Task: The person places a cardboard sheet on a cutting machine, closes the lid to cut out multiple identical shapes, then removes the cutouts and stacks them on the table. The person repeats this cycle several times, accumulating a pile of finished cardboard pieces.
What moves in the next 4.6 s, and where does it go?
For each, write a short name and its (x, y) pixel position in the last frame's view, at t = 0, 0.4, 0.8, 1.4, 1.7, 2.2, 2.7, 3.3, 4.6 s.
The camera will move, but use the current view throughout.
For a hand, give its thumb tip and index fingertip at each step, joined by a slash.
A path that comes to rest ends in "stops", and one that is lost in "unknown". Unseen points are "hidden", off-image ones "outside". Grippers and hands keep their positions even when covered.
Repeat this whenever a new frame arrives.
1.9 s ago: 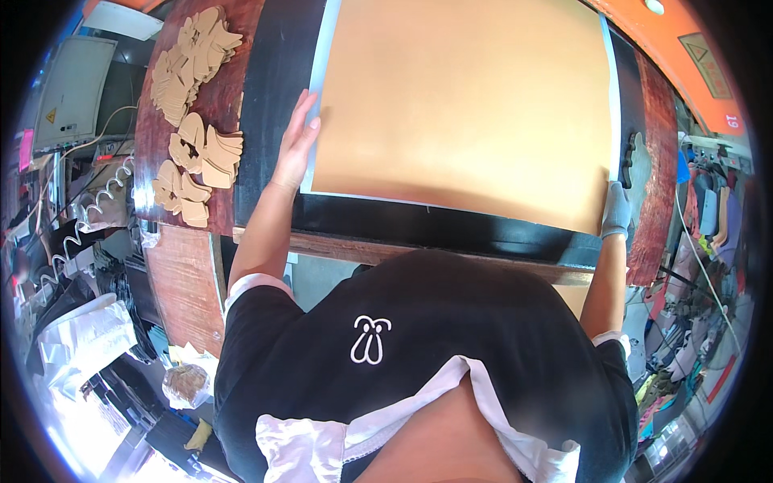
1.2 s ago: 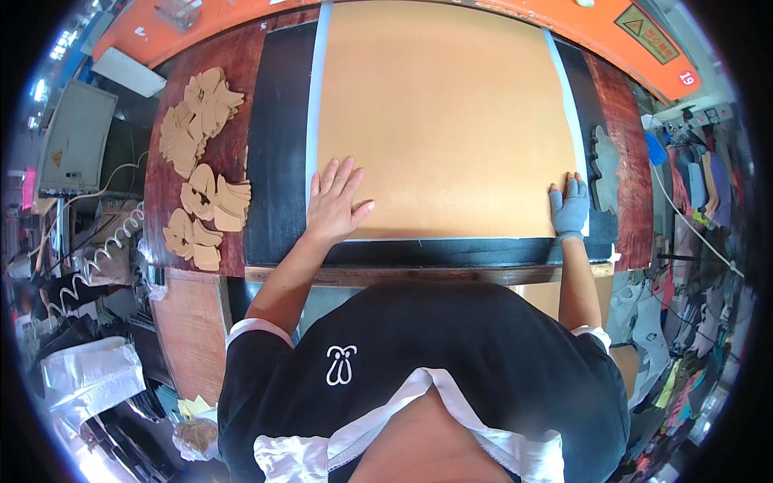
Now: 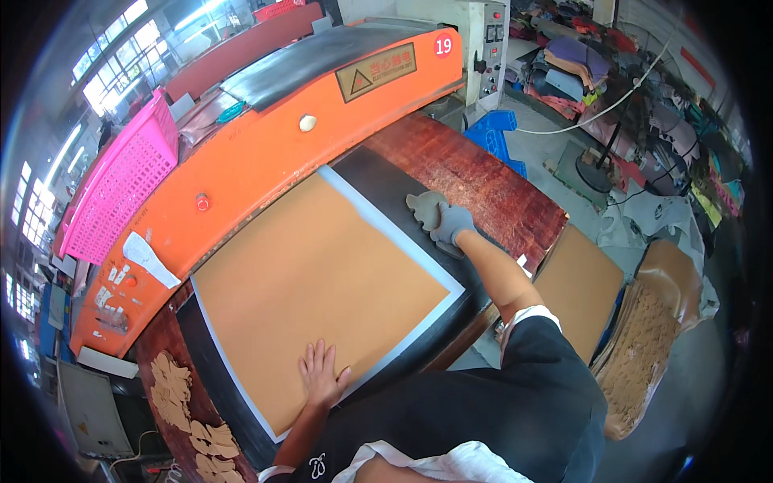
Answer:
grey shaped cutting die: (432, 217) (411, 220) (274, 359) (271, 376) (276, 375) (273, 381) (272, 380) (267, 379) hidden
sliding wooden table with black mat: (320, 302) (320, 302) (320, 302) (320, 302) (320, 302) (320, 302) (320, 302) (315, 326) (331, 359)
left hand: (347, 372)/(331, 349) (349, 366)/(334, 348) (280, 411)/(274, 404) (246, 376)/(239, 364) (240, 353)/(237, 342) (237, 347)/(238, 336) (236, 347)/(234, 337) (290, 442)/(288, 440) (289, 416)/(288, 422)
right hand: (434, 233)/(443, 208) (410, 239)/(418, 203) (290, 376)/(281, 335) (307, 388)/(302, 367) (308, 398)/(306, 386) (305, 410)/(305, 400) (304, 410)/(301, 397) (382, 382)/(384, 381) (370, 350)/(377, 342)

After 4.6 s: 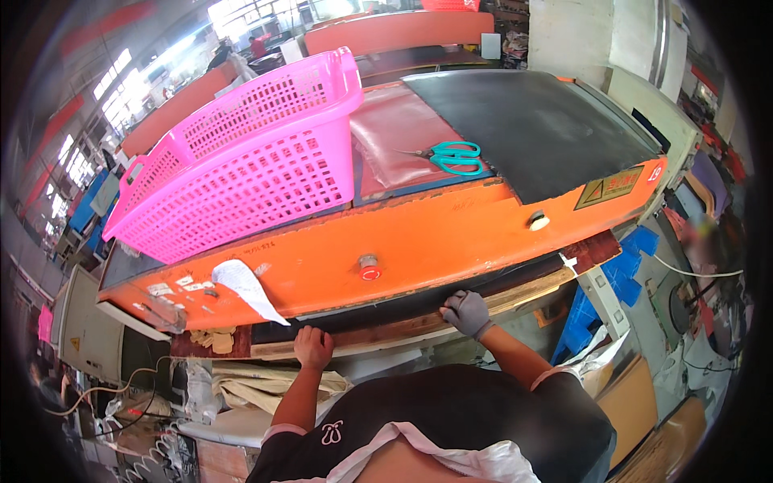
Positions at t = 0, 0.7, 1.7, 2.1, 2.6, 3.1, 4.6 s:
grey shaped cutting die: hidden hidden (360, 403) (394, 406) (391, 411) (382, 401) hidden
sliding wooden table with black mat: (393, 316) (380, 348) (367, 434) (367, 434) (367, 434) (359, 435) (378, 318)
left hand: (326, 334)/(321, 338) (343, 370)/(332, 373) (348, 465)/(340, 451) (349, 467)/(342, 454) (348, 470)/(342, 459) (330, 469)/(326, 471) (324, 327)/(319, 333)
right hand: (441, 311)/(450, 309) (454, 346)/(460, 345) (371, 442)/(386, 416) (396, 444)/(414, 423) (392, 448)/(408, 430) (425, 474)/(431, 471) (426, 314)/(434, 312)

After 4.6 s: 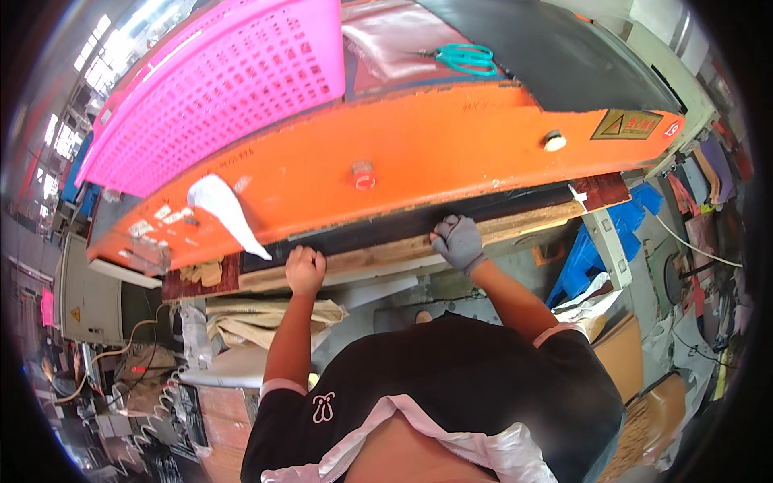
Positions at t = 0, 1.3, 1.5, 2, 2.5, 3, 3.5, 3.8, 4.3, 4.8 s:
grey shaped cutting die: hidden (378, 335) (413, 326) (423, 332) (419, 343) (417, 351) (417, 351) hidden hidden hidden
sliding wooden table with black mat: (380, 242) (369, 384) (369, 384) (369, 384) (369, 384) (369, 384) (395, 399) (421, 384) (424, 387) (419, 375)
left hand: (319, 254)/(313, 261) (376, 395)/(368, 376) (375, 400)/(367, 382) (375, 399)/(366, 380) (375, 399)/(366, 381) (379, 400)/(369, 381) (369, 387)/(358, 377) (386, 399)/(373, 403) (368, 392)/(361, 395) (372, 390)/(363, 395)
right hand: (433, 238)/(441, 236) (384, 362)/(406, 332) (430, 352)/(440, 326) (427, 356)/(450, 331) (430, 362)/(452, 346) (450, 383)/(470, 372) (432, 406)/(438, 405) (576, 329)/(562, 321) (464, 378)/(471, 373) (465, 371)/(471, 364)

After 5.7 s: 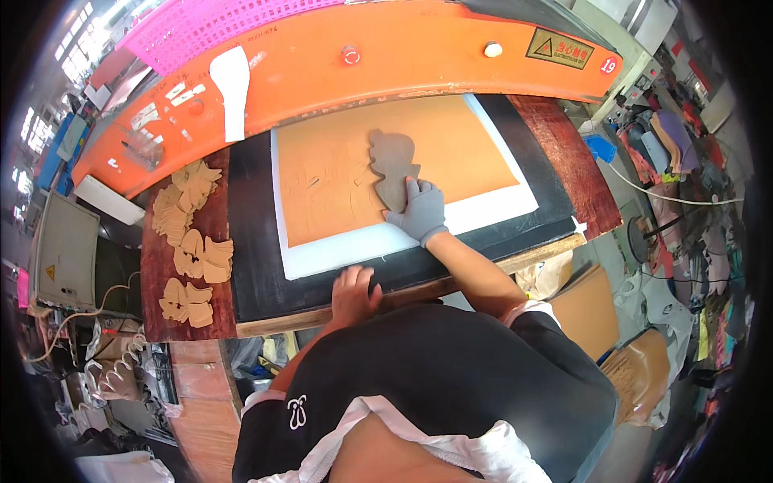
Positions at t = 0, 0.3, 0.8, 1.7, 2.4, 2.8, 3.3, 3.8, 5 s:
grey shaped cutting die: (394, 167) (408, 183) (443, 178) (439, 178) (450, 179) (449, 177) (446, 180) (449, 180) (413, 166)
sliding wooden table with black mat: (374, 205) (382, 221) (382, 221) (382, 221) (382, 221) (382, 221) (382, 221) (382, 221) (407, 252)
left hand: (378, 281)/(371, 269) (397, 281)/(387, 250) (394, 285)/(384, 256) (392, 283)/(384, 254) (394, 283)/(386, 254) (394, 283)/(386, 253) (394, 284)/(386, 254) (394, 284)/(387, 254) (391, 272)/(382, 248)
right hand: (389, 213)/(411, 180) (408, 227)/(427, 199) (446, 221)/(467, 195) (436, 221)/(462, 195) (443, 223)/(464, 200) (444, 220)/(467, 199) (443, 223)/(465, 201) (444, 223)/(465, 203) (461, 279)/(467, 280)

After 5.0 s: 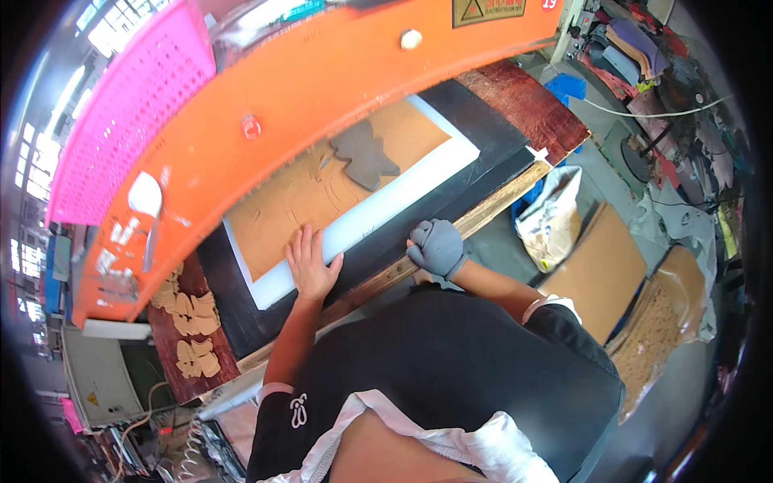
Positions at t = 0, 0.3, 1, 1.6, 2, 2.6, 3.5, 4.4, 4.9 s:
grey shaped cutting die: (362, 155) (362, 155) (362, 155) (362, 155) (362, 155) (457, 286) (489, 244) (489, 235) (489, 235)
sliding wooden table with black mat: (350, 235) (368, 235) (369, 231) (377, 241) (398, 301) (410, 316) (410, 316) (403, 300) (410, 299)
left hand: (340, 259)/(322, 239) (369, 275)/(358, 279) (345, 258)/(338, 268) (368, 275)/(357, 284) (430, 343)/(418, 350) (465, 356)/(453, 340) (460, 351)/(448, 334) (455, 337)/(445, 321) (450, 364)/(440, 374)
right hand: (409, 246)/(417, 245) (439, 165)/(438, 172) (419, 207)/(427, 202) (442, 225)/(446, 219) (498, 287)/(504, 282) (461, 319)/(473, 280) (493, 280)/(506, 242) (509, 339)/(514, 338) (525, 298)/(520, 294)

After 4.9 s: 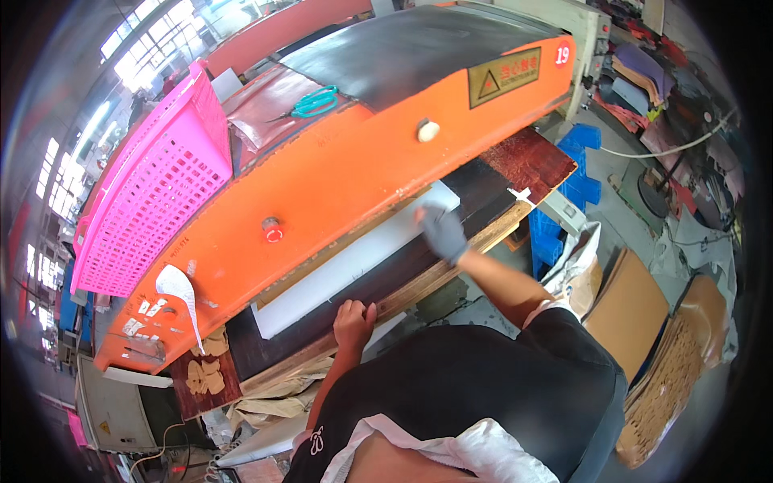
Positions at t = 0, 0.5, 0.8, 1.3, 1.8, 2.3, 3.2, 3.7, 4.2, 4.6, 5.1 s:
tan cardboard sheet: (332, 250) (332, 250) (332, 250) (332, 250) (332, 250) (332, 250) (417, 377) (429, 368) (431, 350) (433, 347) (438, 346)
grey shaped cutting die: (403, 185) (403, 185) (403, 185) (403, 185) (403, 185) (498, 323) (623, 316) (630, 347) stops
sliding wooden table with black mat: (368, 278) (412, 327) (403, 315) (401, 319) (428, 352) (416, 382) stops
tan cardboard cutout: hidden hidden hidden hidden hidden hidden hidden hidden outside outside (425, 479)
left hand: (374, 312)/(363, 319) (378, 377)/(371, 388) (375, 374)/(367, 384) (401, 398)/(391, 407) (461, 445)/(450, 447) (479, 441)/(459, 423) (507, 466)/(488, 451) outside outside outside outside
right hand: (422, 217)/(425, 223) (450, 342)/(457, 335) (448, 345)/(454, 336) (477, 370)/(481, 359) (531, 428)/(540, 416) (522, 398)/(541, 357) (615, 344)/(627, 316) (521, 442)/(520, 421) outside/(408, 482) outside/(397, 478) (403, 464)/(402, 467)

